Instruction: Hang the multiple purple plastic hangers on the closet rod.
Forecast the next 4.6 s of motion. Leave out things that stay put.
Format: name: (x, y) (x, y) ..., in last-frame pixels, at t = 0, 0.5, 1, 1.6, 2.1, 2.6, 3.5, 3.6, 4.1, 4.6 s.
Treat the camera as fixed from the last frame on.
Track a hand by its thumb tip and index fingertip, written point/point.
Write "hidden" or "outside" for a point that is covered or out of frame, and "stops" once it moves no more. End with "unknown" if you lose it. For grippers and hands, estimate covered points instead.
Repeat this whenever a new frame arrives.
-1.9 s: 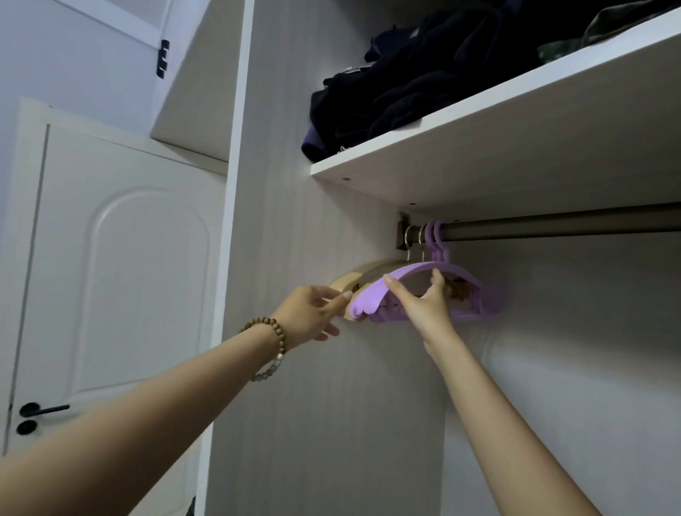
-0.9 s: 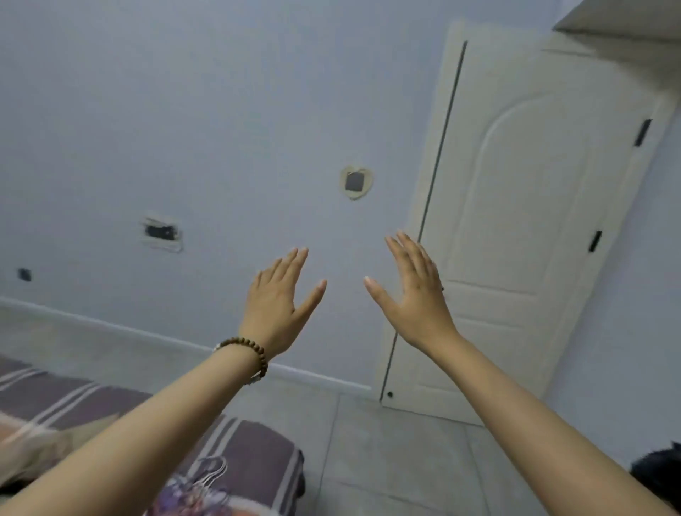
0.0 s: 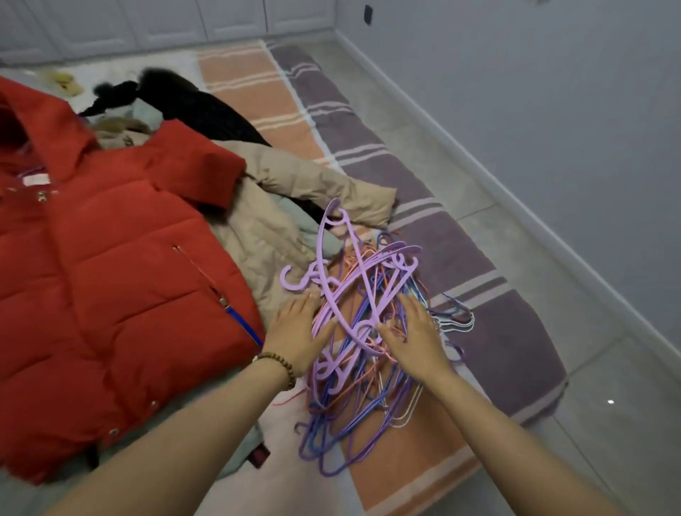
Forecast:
purple plastic hanger: (343, 275) (348, 276) (356, 256) hidden hidden hidden hidden hidden hidden hidden
left hand: (337, 315)/(322, 285) (337, 316)/(331, 321) (335, 302)/(347, 312) (513, 102)/(523, 142) unknown
right hand: (376, 322)/(400, 292) (360, 313)/(373, 301) (369, 299)/(365, 312) (659, 136)/(656, 124) unknown

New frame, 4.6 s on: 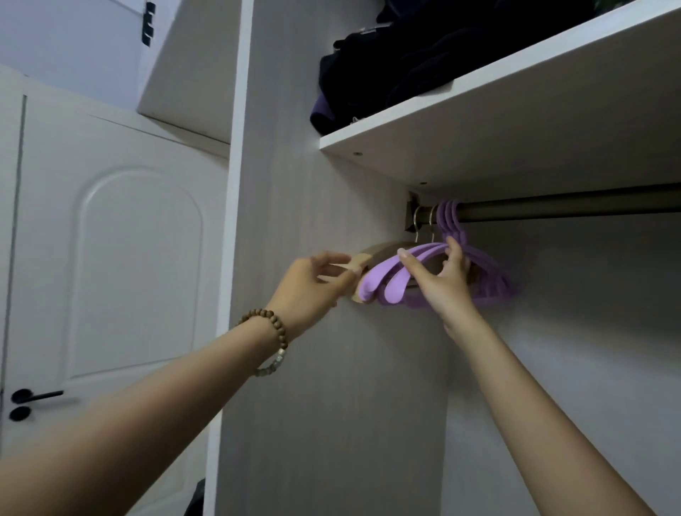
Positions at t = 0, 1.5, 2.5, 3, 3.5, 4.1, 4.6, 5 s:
purple plastic hanger: hidden hidden hidden hidden hidden outside (301, 333) (499, 295)

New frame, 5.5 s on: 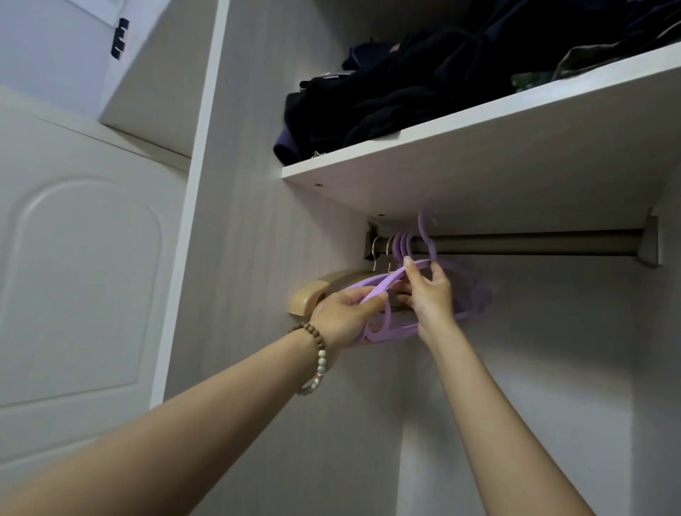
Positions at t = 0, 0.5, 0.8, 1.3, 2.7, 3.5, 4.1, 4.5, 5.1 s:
purple plastic hanger: (428, 293) (417, 302) (415, 302) (394, 302) stops
left hand: (388, 293)/(391, 293) (387, 299)/(387, 300) (373, 319)/(365, 310) (253, 277)/(261, 269) unknown
right hand: (404, 258)/(414, 259) (399, 271)/(409, 272) (384, 282)/(415, 281) (314, 271)/(347, 246) unknown

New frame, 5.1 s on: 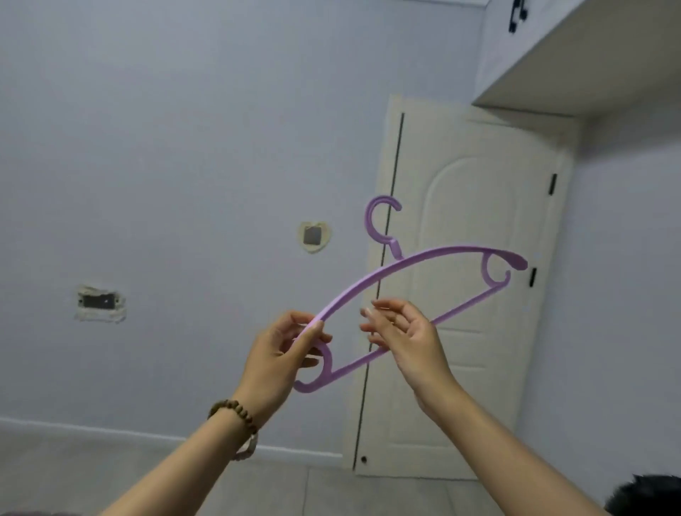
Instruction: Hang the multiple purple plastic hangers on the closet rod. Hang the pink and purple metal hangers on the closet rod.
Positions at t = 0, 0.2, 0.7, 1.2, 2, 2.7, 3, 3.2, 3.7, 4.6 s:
purple plastic hanger: (406, 293) (623, 292) outside hidden outside outside stops
left hand: (318, 324)/(323, 325) (478, 306)/(482, 307) outside outside outside outside (651, 262)/(599, 218) (419, 307)/(391, 265) outside/(64, 480) outside
right hand: (368, 308)/(371, 301) (520, 270)/(511, 262) outside unknown

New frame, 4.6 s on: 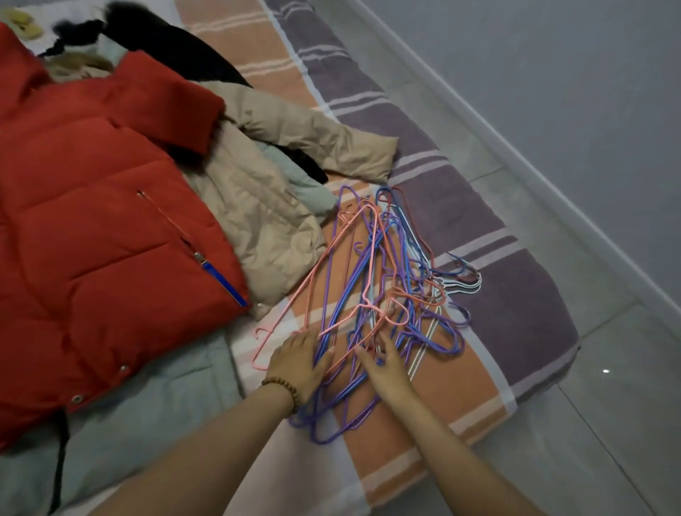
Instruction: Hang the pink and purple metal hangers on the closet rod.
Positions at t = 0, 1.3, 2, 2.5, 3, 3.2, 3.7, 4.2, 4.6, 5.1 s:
coral red wire hanger: (356, 293) (541, 84) hidden hidden hidden hidden hidden hidden hidden hidden
left hand: (333, 345)/(319, 320) (433, 237)/(411, 197) unknown
right hand: (352, 348)/(372, 330) (504, 165)/(505, 151) unknown

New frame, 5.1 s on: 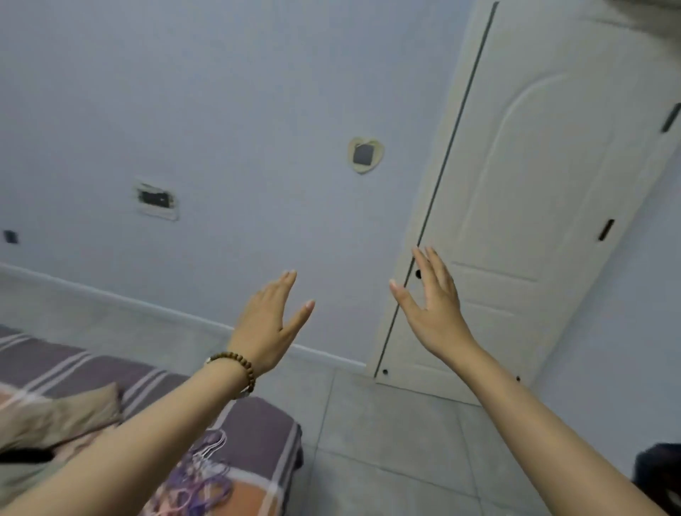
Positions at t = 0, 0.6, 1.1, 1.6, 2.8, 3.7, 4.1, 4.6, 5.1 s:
pink wire hanger: (170, 495) (170, 495) (170, 495) (104, 511) (592, 290) hidden hidden hidden hidden
left hand: (314, 300)/(295, 265) (106, 503)/(85, 486) outside outside (410, 283)/(415, 303) unknown
right hand: (393, 280)/(414, 245) (171, 470)/(193, 428) outside outside (458, 256)/(459, 257) unknown

